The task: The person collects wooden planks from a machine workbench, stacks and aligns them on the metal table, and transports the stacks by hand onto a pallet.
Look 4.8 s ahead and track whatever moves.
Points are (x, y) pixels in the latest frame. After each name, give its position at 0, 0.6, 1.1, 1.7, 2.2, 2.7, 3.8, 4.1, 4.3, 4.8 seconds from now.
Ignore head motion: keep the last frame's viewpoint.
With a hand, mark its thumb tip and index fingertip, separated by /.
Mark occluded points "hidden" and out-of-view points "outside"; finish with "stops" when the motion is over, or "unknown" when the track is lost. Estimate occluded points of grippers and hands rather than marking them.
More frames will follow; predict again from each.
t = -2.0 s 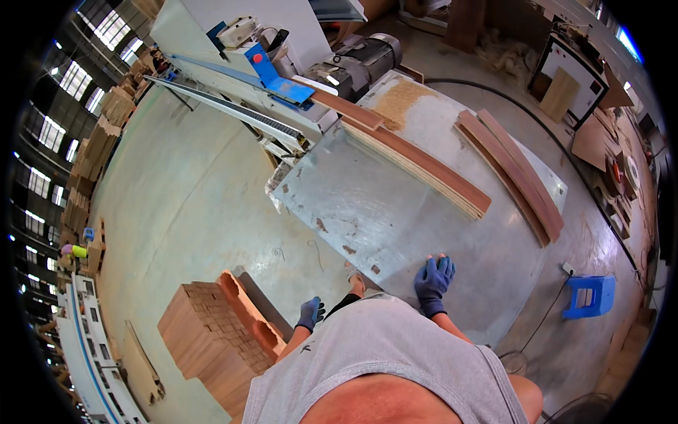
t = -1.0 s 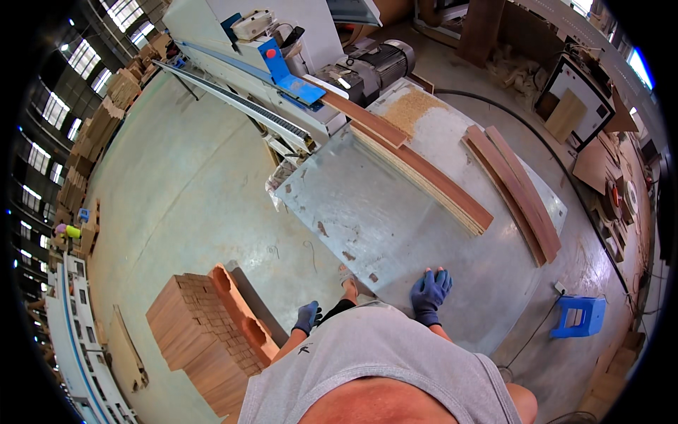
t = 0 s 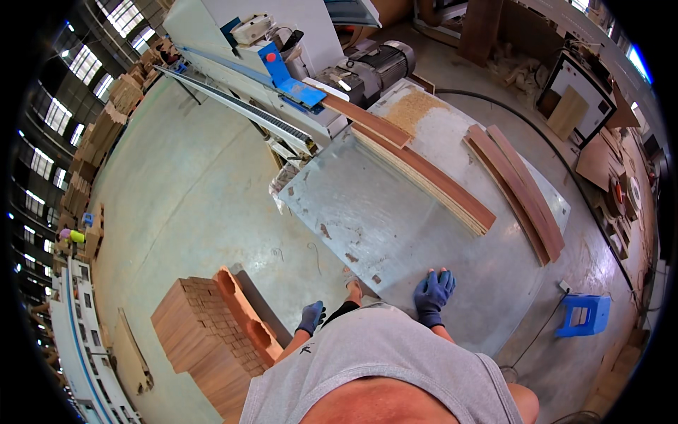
stack of wooden planks: (428, 178) (428, 178) (428, 178) (420, 176) (424, 174) (422, 169) (423, 169) (422, 170) (411, 167) (411, 167)
left hand: (322, 301)/(323, 303) (350, 293)/(350, 280) (324, 306)/(324, 307) (327, 328)/(322, 330) (323, 303)/(326, 305) (330, 302)/(332, 305) (335, 294)/(338, 299) stops
right hand: (428, 281)/(433, 272) (428, 282)/(432, 273) (429, 254)/(434, 243) (430, 200)/(435, 184) (440, 192)/(446, 174) (435, 181)/(440, 161) (478, 215)/(481, 192) (469, 206)/(474, 185) (441, 174)/(447, 157) (366, 127)/(370, 115)

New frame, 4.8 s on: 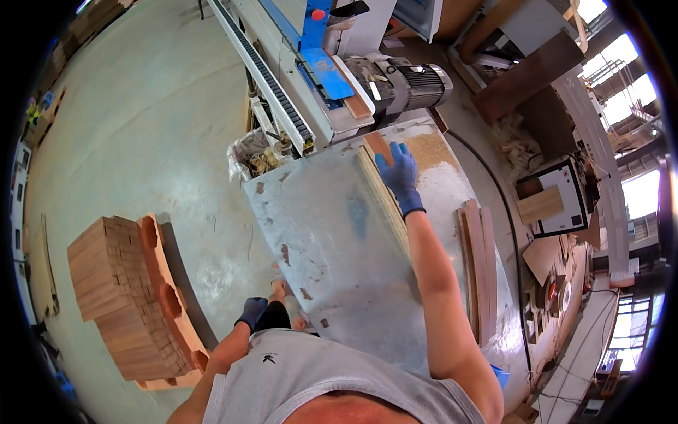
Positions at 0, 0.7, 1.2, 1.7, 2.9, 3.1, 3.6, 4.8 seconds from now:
stack of wooden planks: (392, 210) (392, 210) (405, 222) (407, 221) (332, 310) (328, 310) (343, 295) (358, 298)
brown wooden plank: (354, 100) (377, 136) (417, 212) (420, 219) hidden hidden hidden hidden
left hand: (264, 300)/(265, 305) (264, 294)/(266, 300) (272, 294)/(271, 298) (263, 298)/(264, 304) (261, 274)/(264, 265) (242, 262)/(257, 263) (272, 221)/(286, 223) (318, 214)/(329, 212)
right hand: (380, 156)/(390, 145) (400, 190)/(406, 178) (445, 293)/(453, 278) (428, 234)/(425, 223) (359, 332)/(348, 310) (359, 335)/(348, 309) (379, 330)/(372, 294) (358, 327)/(384, 298)

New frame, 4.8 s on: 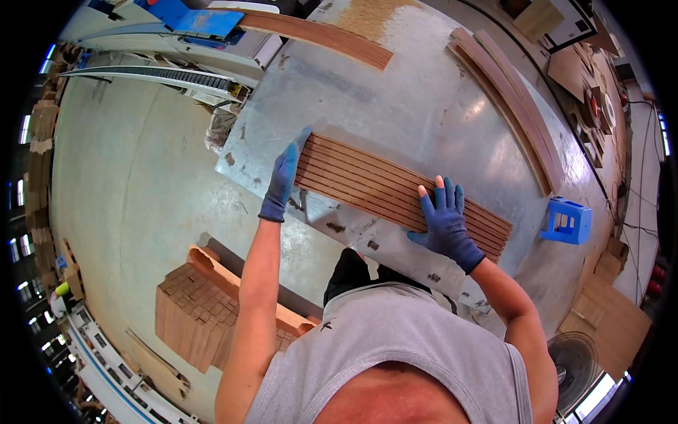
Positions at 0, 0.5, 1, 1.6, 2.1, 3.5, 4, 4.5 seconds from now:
stack of wooden planks: (400, 197) (403, 194) (406, 193) (393, 204) (372, 223) (324, 380) (305, 379) (298, 375)
left hand: (295, 143)/(309, 131) (304, 145)/(302, 131) (409, 181)/(403, 161) (388, 196)/(379, 180) (330, 269)/(342, 249) (321, 394)/(315, 389) (304, 397)/(300, 387) (292, 393)/(288, 385)
right hand: (414, 233)/(424, 187) (417, 226)/(423, 190) (416, 227)/(425, 186) (437, 239)/(438, 209) (428, 251)/(417, 226) (330, 397)/(319, 388) (308, 390)/(301, 383) (301, 384)/(296, 374)

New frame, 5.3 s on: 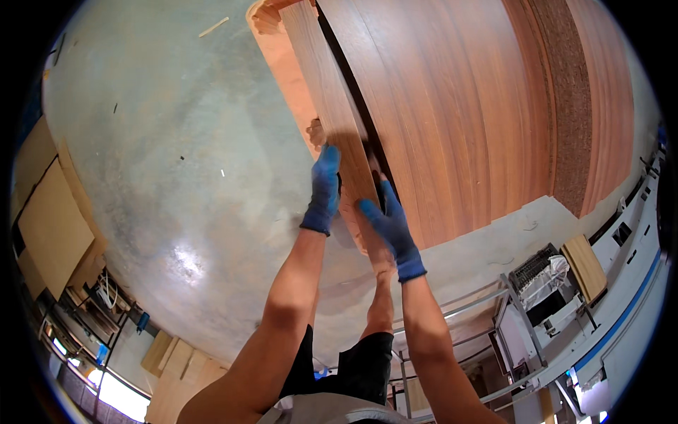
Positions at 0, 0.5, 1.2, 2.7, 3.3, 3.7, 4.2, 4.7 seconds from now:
stack of wooden planks: (339, 132) (350, 129) (355, 139) (367, 136) stops
left hand: (331, 148)/(341, 145) (338, 144)/(348, 149) (370, 139)/(355, 126) (369, 150)/(376, 155) (272, 224)/(275, 231) (305, 241)/(304, 245) (418, 404)/(415, 401) outside
right hand: (363, 203)/(380, 175) (380, 272)/(388, 253) (382, 251)/(381, 243) (394, 279)/(399, 268) (374, 307)/(376, 292) (406, 379)/(420, 370) unknown

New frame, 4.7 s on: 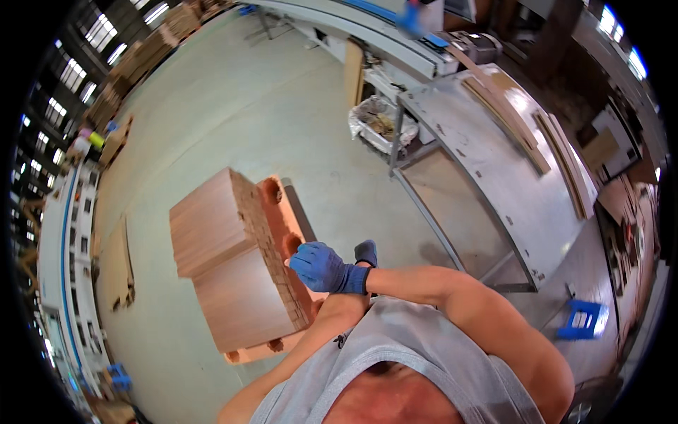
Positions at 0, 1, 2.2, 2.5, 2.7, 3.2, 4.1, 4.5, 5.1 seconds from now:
left hand: (375, 287)/(368, 284) (392, 158)/(393, 161) (448, 155)/(425, 141) (449, 157)/(426, 140) (450, 158)/(426, 141) stops
right hand: (299, 277)/(290, 269) (481, 180)/(480, 172) (523, 208)/(529, 203) stops

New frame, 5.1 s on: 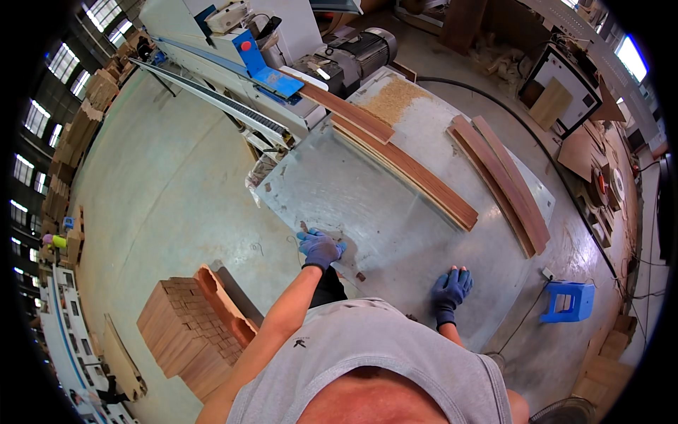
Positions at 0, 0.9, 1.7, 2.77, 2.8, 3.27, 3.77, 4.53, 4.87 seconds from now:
brown wooden plank: hidden hidden hidden (295, 97) (295, 97) (295, 97) (321, 97) (380, 140) (377, 129)
left hand: (344, 245)/(308, 229) (345, 244)/(320, 233) stops
right hand: (446, 277)/(454, 268) (451, 273)/(457, 267) (449, 277)/(456, 269) (450, 275)/(457, 267) (450, 275)/(457, 267) (408, 193)/(415, 179) (369, 139)/(375, 123) (458, 219)/(464, 198) (440, 200)/(447, 179)

